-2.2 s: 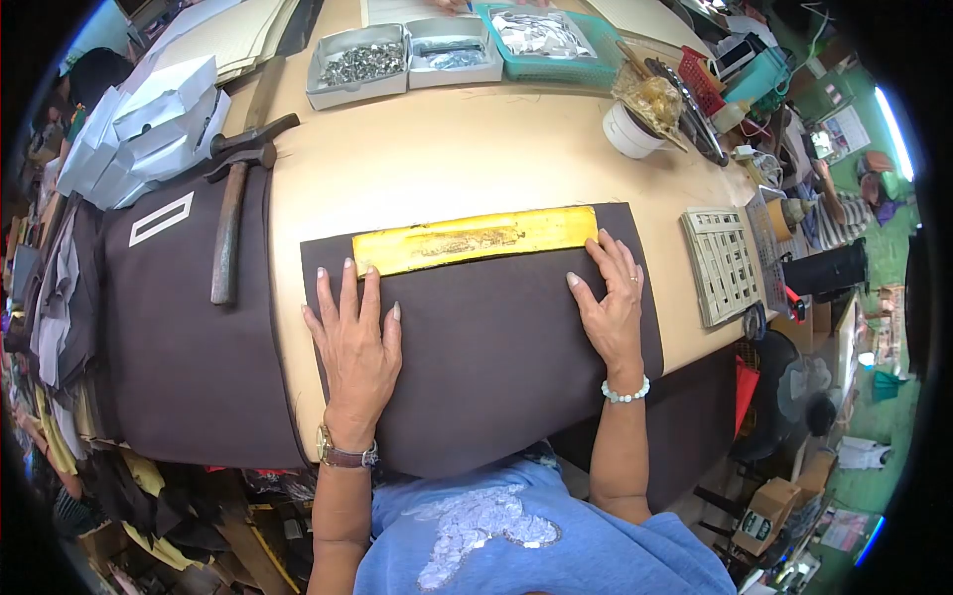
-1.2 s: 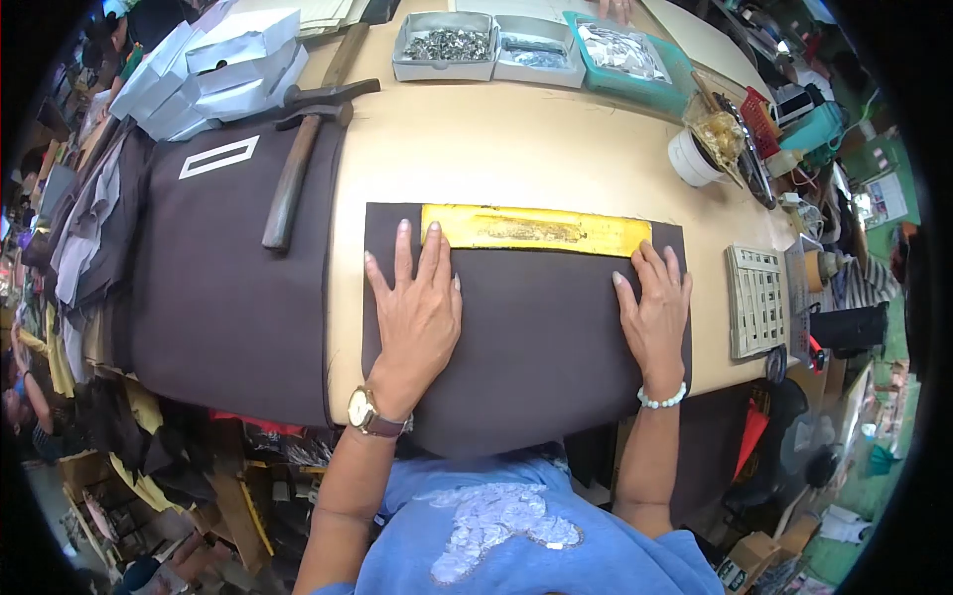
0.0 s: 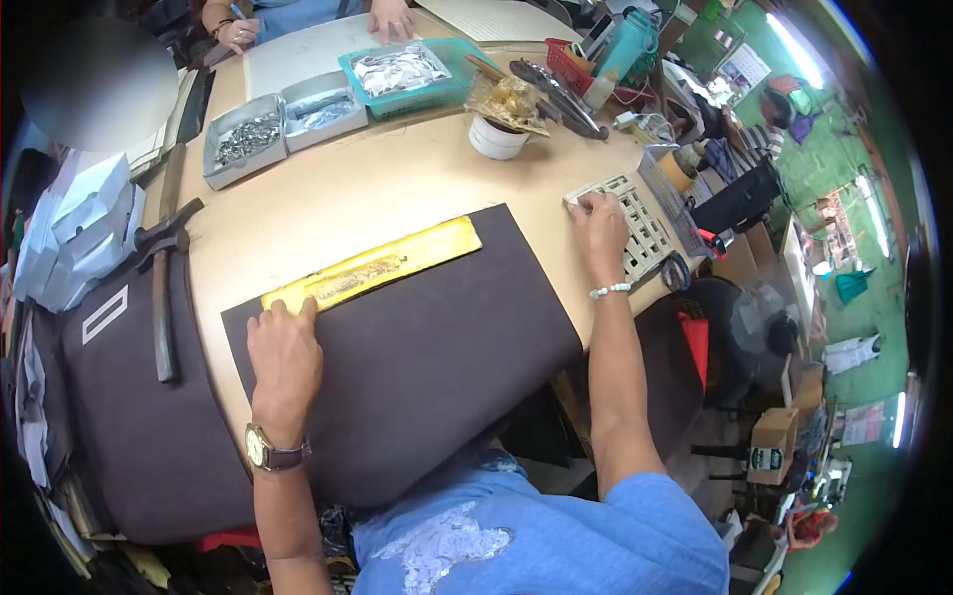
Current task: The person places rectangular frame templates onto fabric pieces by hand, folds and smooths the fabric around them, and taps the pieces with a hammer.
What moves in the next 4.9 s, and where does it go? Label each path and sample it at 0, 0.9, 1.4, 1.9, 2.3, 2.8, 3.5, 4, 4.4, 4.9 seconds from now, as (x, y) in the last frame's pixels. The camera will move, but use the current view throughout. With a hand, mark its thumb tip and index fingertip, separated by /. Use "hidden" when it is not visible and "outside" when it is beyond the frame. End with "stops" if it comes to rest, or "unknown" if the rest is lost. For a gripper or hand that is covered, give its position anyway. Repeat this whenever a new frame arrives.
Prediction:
cream rectangular frame template: hidden hidden hidden hidden (492, 226) (512, 239) (440, 248) (462, 258) (453, 257) (433, 266)
cream rectangular frame template: (599, 190) (590, 176) (611, 168) (610, 167) (524, 253) (506, 276) (512, 244) (528, 275) (506, 278) (564, 313)
left hand: (295, 327)/(304, 301) (297, 328)/(305, 300) (297, 328)/(306, 301) (302, 309)/(307, 283) (488, 206)/(509, 215) (408, 199)/(516, 221) (472, 262)/(442, 224) (499, 301)/(482, 244) (491, 302)/(474, 251) (465, 289)/(431, 242)
right hand: (574, 208)/(583, 203) (582, 215)/(599, 216) (594, 207)/(597, 213) (621, 202)/(612, 196) (569, 271)/(551, 257) (568, 308)/(550, 287) (577, 275)/(576, 251) (526, 291)/(521, 253) (510, 306)/(510, 292) (522, 327)/(538, 317)

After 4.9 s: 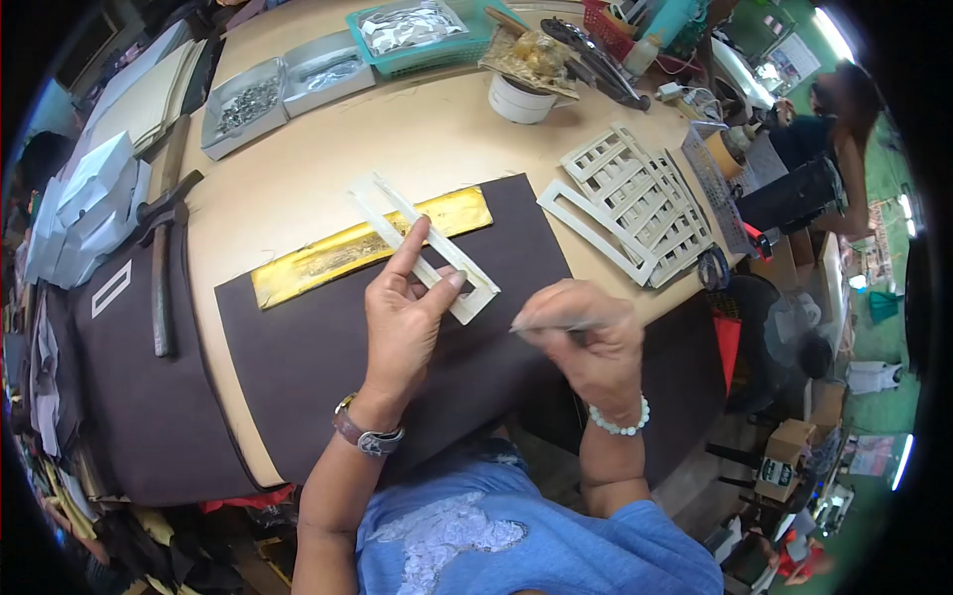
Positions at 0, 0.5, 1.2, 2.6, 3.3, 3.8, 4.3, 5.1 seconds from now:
cream rectangular frame template: (424, 247) (339, 299) (358, 309) (400, 301) (385, 288) (384, 288) stops
cream rectangular frame template: (570, 321) (646, 180) hidden hidden hidden hidden hidden hidden
cream rectangular frame template: (596, 232) (596, 232) (632, 178) hidden hidden hidden hidden hidden
left hand: (459, 277)/(426, 218) (354, 318)/(337, 267) (367, 329)/(360, 281) (328, 352)/(322, 299) (295, 313)/(280, 254) (298, 314)/(280, 252) (299, 314)/(282, 253) (296, 321)/(298, 290)
right hand: (518, 333)/(538, 323) (648, 217)/(680, 187) (654, 203)/(647, 190) (449, 272)/(445, 248) (443, 258)/(443, 242) (440, 255)/(447, 234) (447, 256)/(463, 228) (438, 259)/(446, 248)

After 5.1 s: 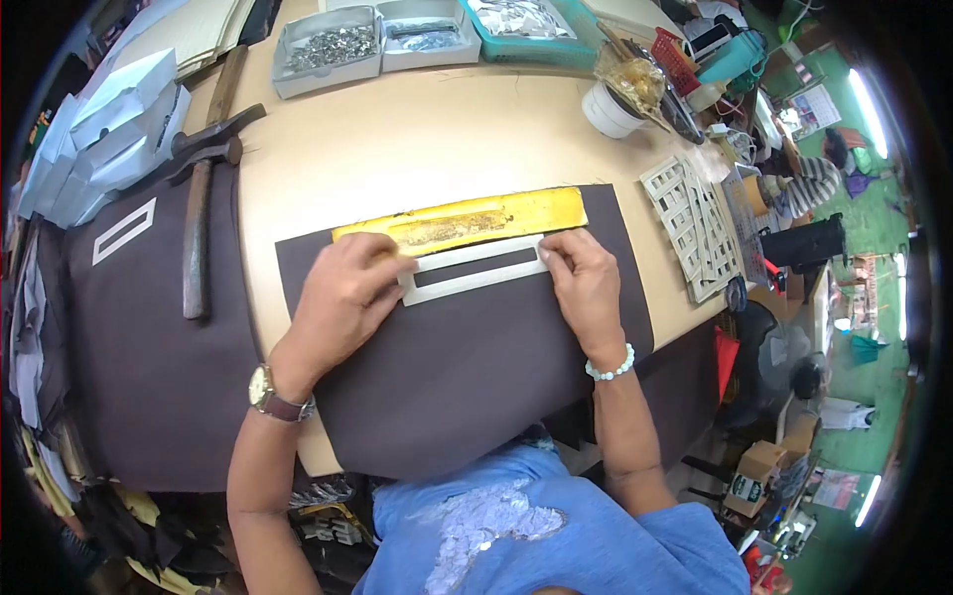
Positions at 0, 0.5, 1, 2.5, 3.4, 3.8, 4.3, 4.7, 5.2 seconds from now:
yellow strip ruler: (462, 223) (462, 223) (561, 207) (541, 129) (534, 121) stops
dark brown fabric piece: (469, 335) (469, 335) (469, 335) (469, 335) (125, 462) (188, 411) (172, 335) (181, 334) (166, 329)
cream rectangular frame template: (474, 268) (476, 266) (472, 268) (472, 268) hidden (99, 322) (111, 232) (122, 234) (125, 233)
left hand: (394, 293)/(406, 259) (378, 324)/(404, 282) (375, 324)/(412, 289) (361, 369)/(318, 330) unknown
right hand: (546, 250)/(553, 241) (388, 325)/(398, 262) (505, 295)/(520, 238) (503, 148)/(507, 114) (126, 255)/(136, 266) (202, 304)/(192, 257) (194, 214)/(201, 173) (194, 216)/(206, 171) (221, 184)/(216, 152)

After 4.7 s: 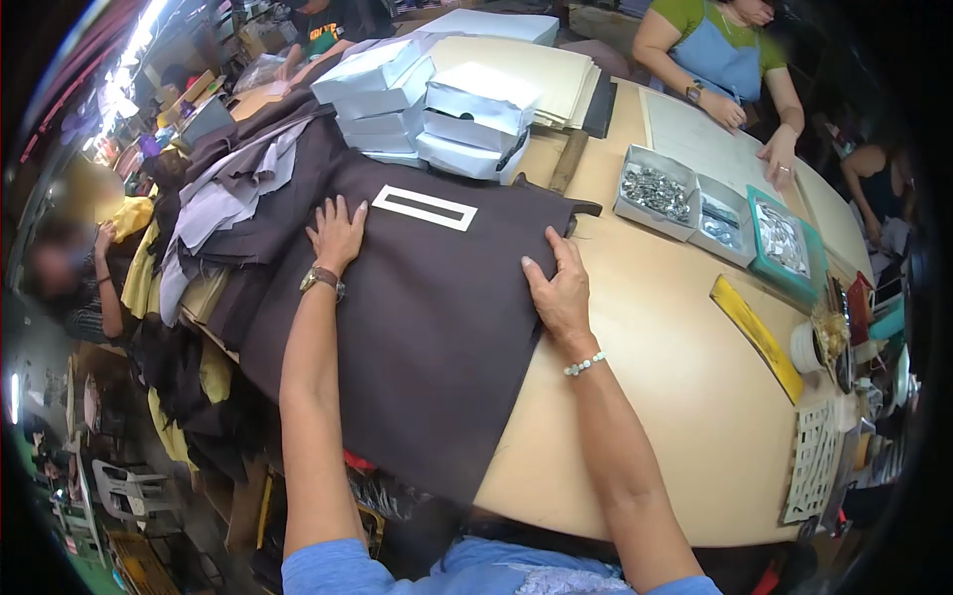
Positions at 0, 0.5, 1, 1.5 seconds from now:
dark brown fabric piece: (417, 320) (418, 310) (392, 310) (389, 312)
left hand: (364, 208)/(336, 197) (470, 207)/(430, 184) (476, 211)/(431, 185) (482, 218)/(430, 187)
right hand: (527, 259)/(549, 232) (561, 254)/(565, 224) (523, 241)/(560, 199) (556, 218)/(588, 188)

